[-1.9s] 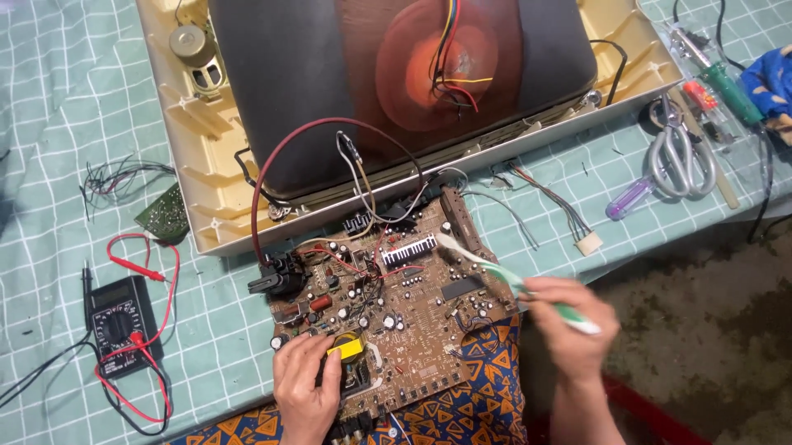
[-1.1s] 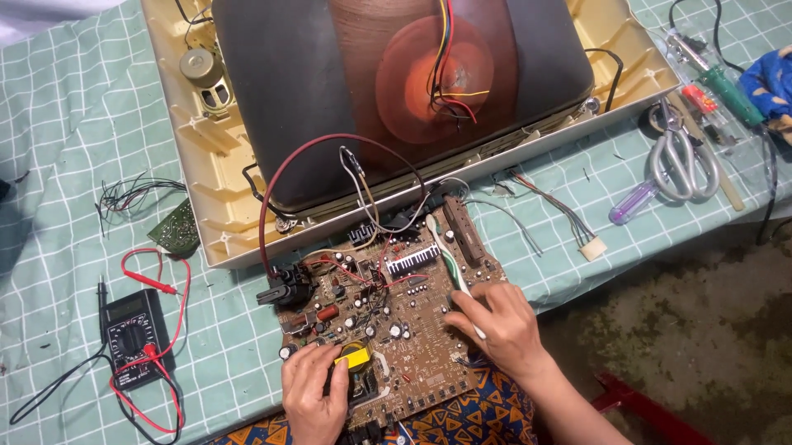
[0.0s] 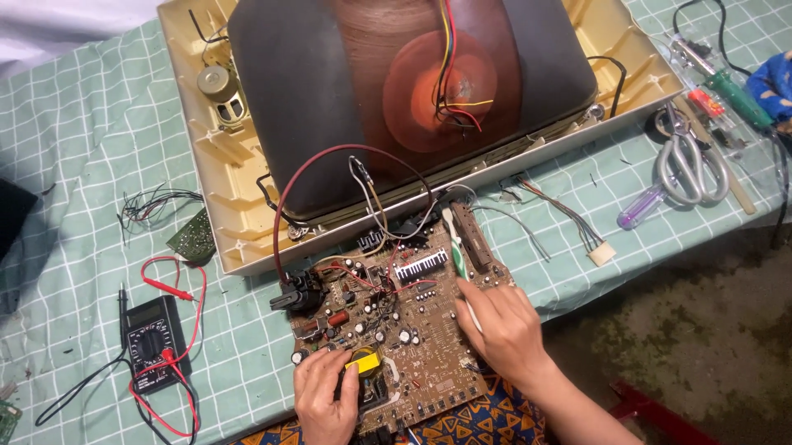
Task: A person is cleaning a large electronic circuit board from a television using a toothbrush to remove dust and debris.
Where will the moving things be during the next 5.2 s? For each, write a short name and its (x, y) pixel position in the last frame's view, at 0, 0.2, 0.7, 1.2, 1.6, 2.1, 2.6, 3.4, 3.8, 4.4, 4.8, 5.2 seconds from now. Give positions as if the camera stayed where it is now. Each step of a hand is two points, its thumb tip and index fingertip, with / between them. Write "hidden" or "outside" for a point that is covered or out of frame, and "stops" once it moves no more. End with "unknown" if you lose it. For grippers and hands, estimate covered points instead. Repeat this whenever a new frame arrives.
green and white toothbrush: (460, 267) (459, 268) (458, 264) (460, 283) (532, 273) (527, 284) (518, 256) (509, 288) (343, 389) (262, 379) (283, 331) (281, 339)
left hand: (354, 366)/(348, 352) (355, 366)/(347, 352) (355, 366)/(348, 352) (356, 366)/(348, 353) (354, 367)/(346, 351) (344, 365)/(339, 355) (328, 379)/(323, 375) (347, 363)/(345, 353) (343, 399)/(341, 379) (250, 401)/(254, 374) (276, 335)/(277, 339) (269, 347)/(272, 343)
right hand: (456, 300)/(459, 283) (458, 303)/(458, 287) (458, 297)/(458, 282) (466, 307)/(460, 297) (543, 311)/(542, 297) (551, 309)/(542, 299) (532, 281)/(528, 270) (543, 316)/(535, 304) (379, 421)/(369, 407) (404, 384)/(402, 350) stops

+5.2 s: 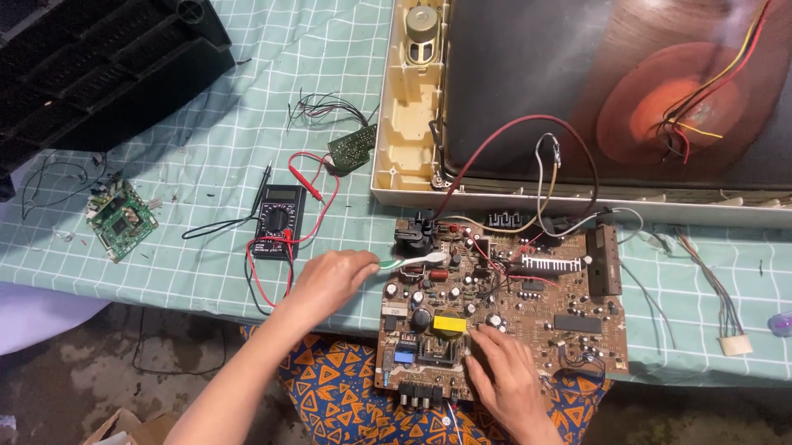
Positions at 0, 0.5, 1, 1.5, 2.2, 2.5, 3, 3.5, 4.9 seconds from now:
green and white toothbrush: (385, 266) (361, 266) (330, 266) (336, 256) (330, 247) (340, 254) (335, 287) (365, 305) (478, 362)
left hand: (375, 267)/(375, 266) (357, 267)/(355, 268) (325, 267)/(326, 272) (332, 256)/(332, 262) (324, 249)/(325, 254) (334, 251)/(335, 257) (323, 295)/(331, 291) (351, 316)/(359, 304) (456, 387)/(462, 353)

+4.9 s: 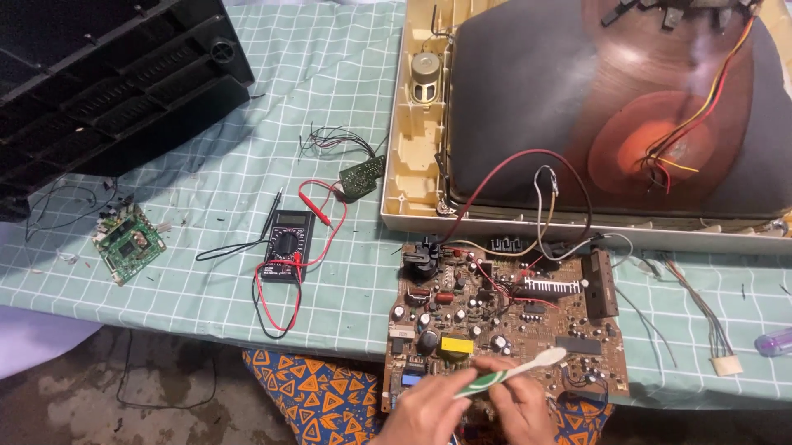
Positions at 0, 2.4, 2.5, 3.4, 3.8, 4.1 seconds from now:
green and white toothbrush: (486, 381) (527, 365) (523, 370) (507, 424) (481, 405) (543, 384)
right hand: (489, 382)/(475, 363) (540, 340)/(517, 339) (536, 344)/(514, 342) (486, 408)/(481, 420) (505, 413)/(474, 399) (583, 416)/(575, 412)

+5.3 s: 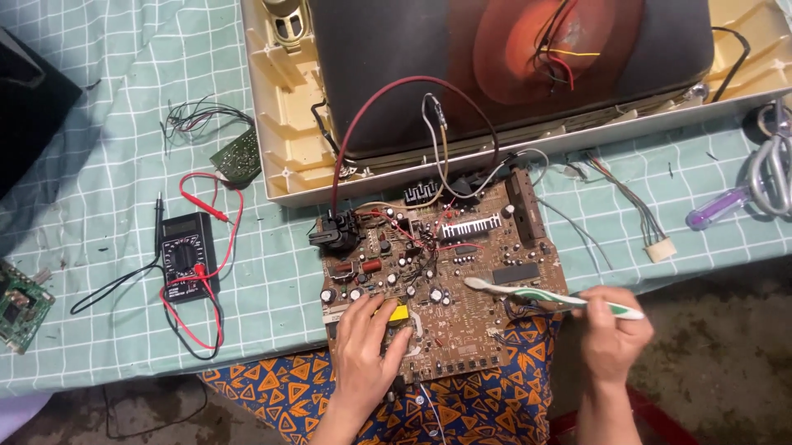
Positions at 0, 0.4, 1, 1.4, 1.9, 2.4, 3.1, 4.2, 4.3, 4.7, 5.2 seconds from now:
green and white toothbrush: (551, 298) (551, 291) (563, 298) (551, 301) (540, 324) (557, 338) (456, 373) (564, 361) (573, 362) (612, 360) (689, 367)
left hand: (407, 329)/(393, 301) (407, 328)/(393, 301) (407, 327)/(392, 301) (408, 326)/(394, 302) (408, 327)/(394, 302) (397, 325)/(393, 302) (338, 334)/(342, 317) (386, 338)/(384, 319) (390, 337)/(387, 318) (396, 330)/(390, 312) (397, 327)/(392, 309)
right hand: (607, 299)/(594, 297) (597, 293)/(585, 296) (613, 302)/(599, 302) (599, 307)/(587, 309) (579, 326)/(569, 327) (593, 335)/(585, 337) (485, 366)/(481, 367) (605, 357)/(599, 355) (612, 357)/(605, 360) (655, 358)/(647, 356) (746, 375)/(732, 375)

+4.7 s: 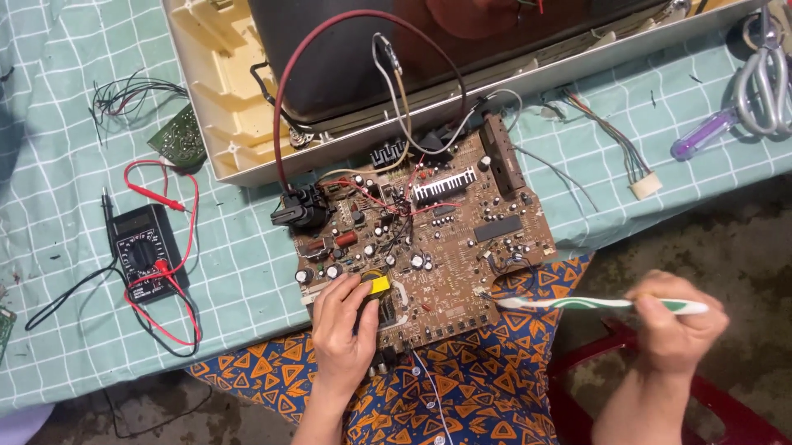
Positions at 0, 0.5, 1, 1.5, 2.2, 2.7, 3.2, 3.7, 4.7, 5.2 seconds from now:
green and white toothbrush: (599, 304) (676, 301) (580, 283) (648, 264) (641, 239) (624, 234) (638, 228) (606, 216) (580, 231) (565, 232)
right hand: (642, 297)/(634, 296) (733, 302)/(719, 303) (634, 276)/(621, 273) (704, 270)/(690, 267) (695, 246)/(679, 248) (689, 238)/(673, 242) (696, 238)/(680, 238) (664, 221)/(649, 223) (642, 236)/(627, 234) (614, 235)/(599, 239)

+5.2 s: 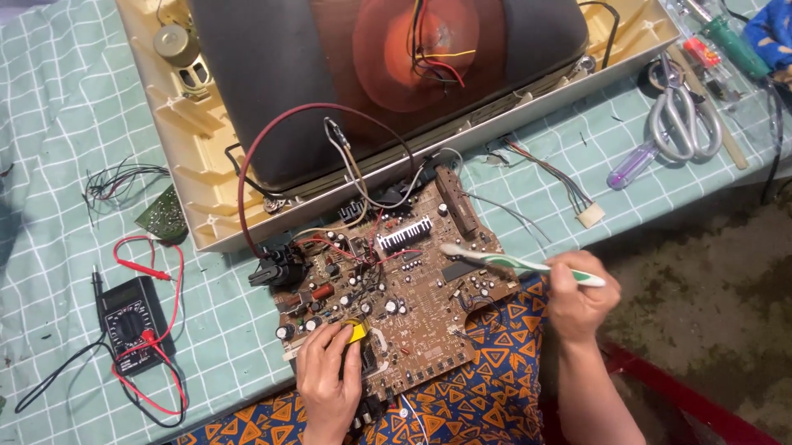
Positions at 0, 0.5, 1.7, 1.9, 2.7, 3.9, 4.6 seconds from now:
green and white toothbrush: (520, 265) (522, 263) (491, 281) (515, 269) (457, 285) (511, 288) (507, 295)
left hand: (355, 345)/(347, 328) (356, 344)/(347, 329) (357, 343)/(347, 328) (356, 344)/(346, 327) (356, 344)/(346, 329) (372, 304)/(370, 295) (359, 316)/(379, 292)
right hand: (561, 263)/(550, 268) (558, 265)/(547, 267) (533, 274)/(524, 280) (551, 267)/(543, 271) (484, 289)/(478, 290) (555, 292)/(551, 287) (550, 296)/(545, 294)

